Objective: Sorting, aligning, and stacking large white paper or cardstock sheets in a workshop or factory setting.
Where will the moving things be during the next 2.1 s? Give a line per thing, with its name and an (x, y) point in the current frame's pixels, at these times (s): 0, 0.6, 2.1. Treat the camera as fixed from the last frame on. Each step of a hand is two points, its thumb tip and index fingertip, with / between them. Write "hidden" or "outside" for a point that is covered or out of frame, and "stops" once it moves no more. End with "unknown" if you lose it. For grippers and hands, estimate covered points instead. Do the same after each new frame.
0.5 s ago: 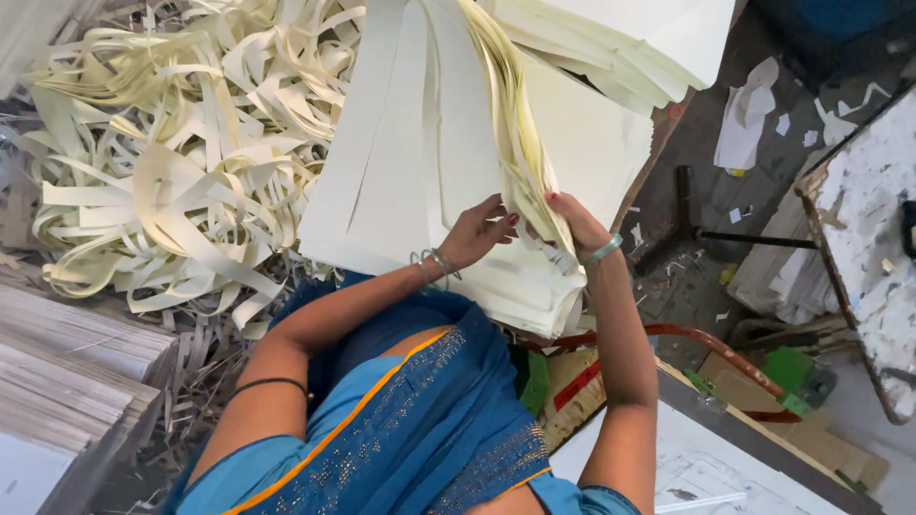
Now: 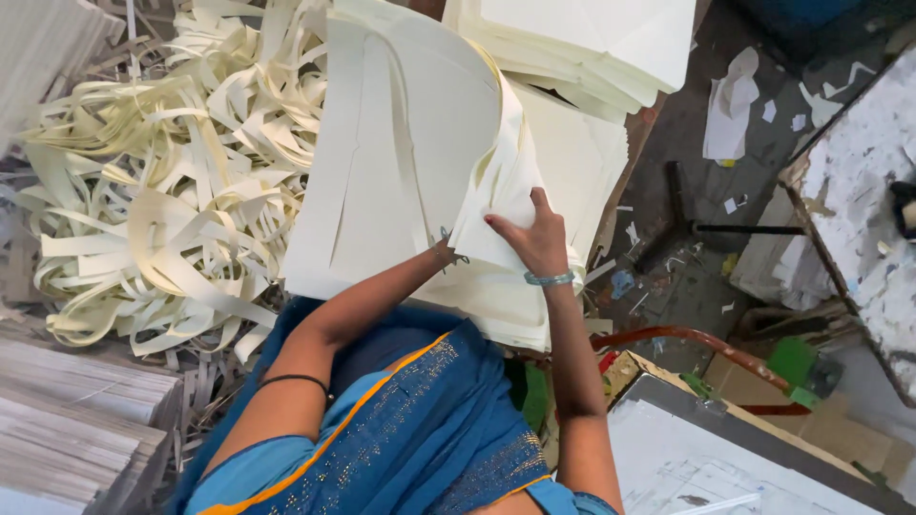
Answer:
bunch of cream die-cut paper sheets: (487, 157) (476, 163) (479, 198)
left hand: (493, 208)/(509, 206) (548, 228)/(554, 202) (418, 231)/(433, 243)
right hand: (490, 221)/(528, 199) (487, 198)/(511, 196) (574, 195)/(620, 195)

